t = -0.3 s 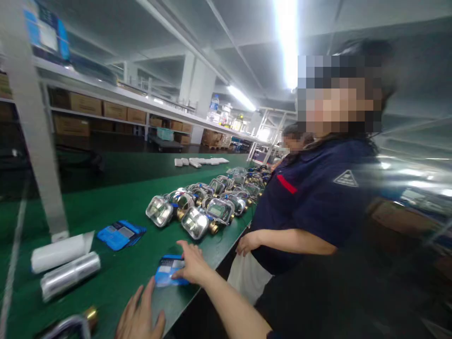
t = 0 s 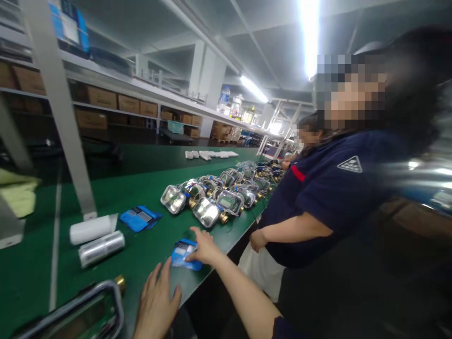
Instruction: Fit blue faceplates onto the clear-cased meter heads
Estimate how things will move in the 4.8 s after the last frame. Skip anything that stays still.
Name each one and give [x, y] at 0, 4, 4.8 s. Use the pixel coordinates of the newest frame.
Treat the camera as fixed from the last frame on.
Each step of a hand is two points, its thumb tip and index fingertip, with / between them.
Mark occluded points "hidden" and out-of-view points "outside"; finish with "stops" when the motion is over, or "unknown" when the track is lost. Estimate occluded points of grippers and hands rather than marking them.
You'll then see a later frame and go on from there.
blue faceplate: [186, 254] [238, 290] [197, 329]
small white label sticker: hidden [219, 229] [165, 264]
left hand: [169, 283]/[167, 261] [177, 314]/[180, 297] [160, 265]/[154, 276]
right hand: [185, 265]/[188, 229] [231, 243]/[223, 231] [197, 270]/[189, 245]

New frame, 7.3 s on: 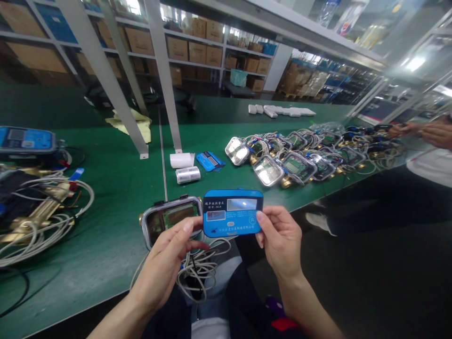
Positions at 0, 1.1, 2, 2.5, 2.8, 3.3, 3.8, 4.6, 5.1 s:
blue faceplate: [232, 214] [232, 214] [232, 215] [229, 215] [216, 216] [184, 217] [178, 222] [173, 220] [173, 221]
small white label sticker: [215, 216] [216, 217] [216, 217] [213, 218] [198, 221] [166, 225] [162, 232] [159, 229] [159, 229]
left hand: [193, 219]/[210, 217] [196, 220]/[211, 221] [197, 221]/[212, 222] [208, 225]/[210, 224] [191, 234]/[191, 228] [155, 241]/[155, 247] [152, 249]/[151, 254] [150, 242]/[152, 246] [150, 242]/[152, 246]
right hand: [258, 211]/[261, 216] [256, 211]/[259, 216] [256, 211]/[258, 216] [253, 211]/[256, 216] [239, 217]/[241, 221] [207, 211]/[211, 211] [204, 220]/[207, 227] [197, 219]/[200, 227] [198, 219]/[199, 226]

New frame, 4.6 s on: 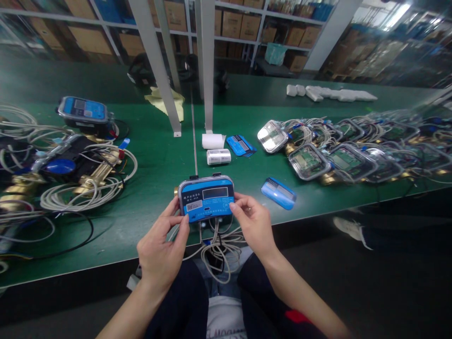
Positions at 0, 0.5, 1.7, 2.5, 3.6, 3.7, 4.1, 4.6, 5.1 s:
left hand: [186, 217]/[187, 220] [187, 216]/[188, 220] [188, 218]/[189, 221] [188, 217]/[188, 220] [189, 215]/[187, 220] [189, 215]/[185, 221] [188, 213]/[171, 232] [191, 179]/[186, 182] [204, 183]/[198, 170]
right hand: [231, 203]/[234, 211] [232, 203]/[232, 210] [231, 204]/[231, 210] [234, 201]/[233, 210] [233, 199]/[233, 210] [233, 199]/[232, 209] [232, 198]/[233, 209] [230, 200]/[240, 197] [227, 179]/[231, 194]

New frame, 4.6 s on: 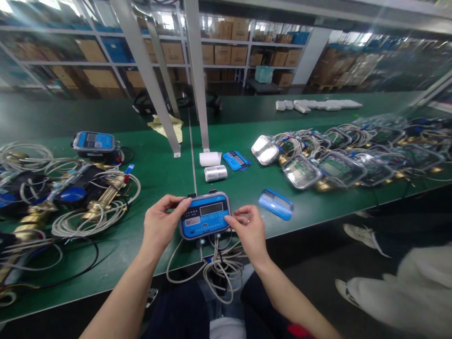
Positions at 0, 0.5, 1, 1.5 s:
left hand: [189, 198]/[185, 200] [201, 201]/[196, 188] [209, 224]/[185, 187] [202, 238]/[195, 188]
right hand: [226, 215]/[237, 211] [223, 195]/[228, 209] [219, 217]/[221, 204] [218, 219]/[222, 206]

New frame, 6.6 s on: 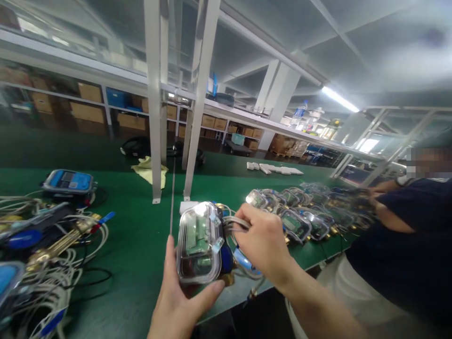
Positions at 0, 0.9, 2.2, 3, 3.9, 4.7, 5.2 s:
clear-cased meter with cables: [201, 243] [173, 305] [187, 274] [187, 268] [184, 266] [178, 274] [189, 267]
right hand: [240, 220]/[236, 225] outside [191, 260]/[203, 237] [192, 254]/[193, 242] [188, 253]/[195, 240] [168, 239]/[176, 220] [198, 245]/[200, 228]

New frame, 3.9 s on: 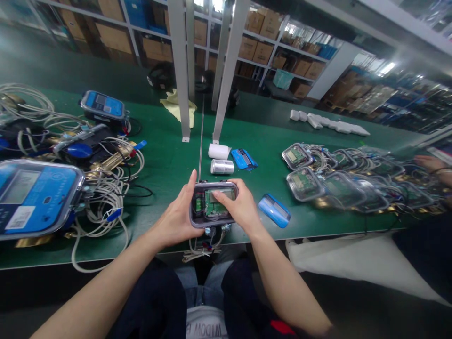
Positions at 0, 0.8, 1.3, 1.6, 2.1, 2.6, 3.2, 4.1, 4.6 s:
left hand: [201, 223]/[193, 170] [206, 223]/[191, 174] [205, 223]/[193, 172] [206, 224]/[193, 173] [205, 223]/[194, 173] [205, 221]/[194, 172] [204, 222]/[195, 173] [210, 230]/[199, 173] [201, 221]/[189, 175]
right hand: [217, 193]/[225, 183] [198, 176]/[206, 159] [228, 189]/[231, 173] [224, 205]/[222, 183] [224, 205]/[221, 184] [220, 202]/[221, 181] [215, 206]/[223, 187] [212, 182]/[219, 159] [283, 203]/[287, 194]

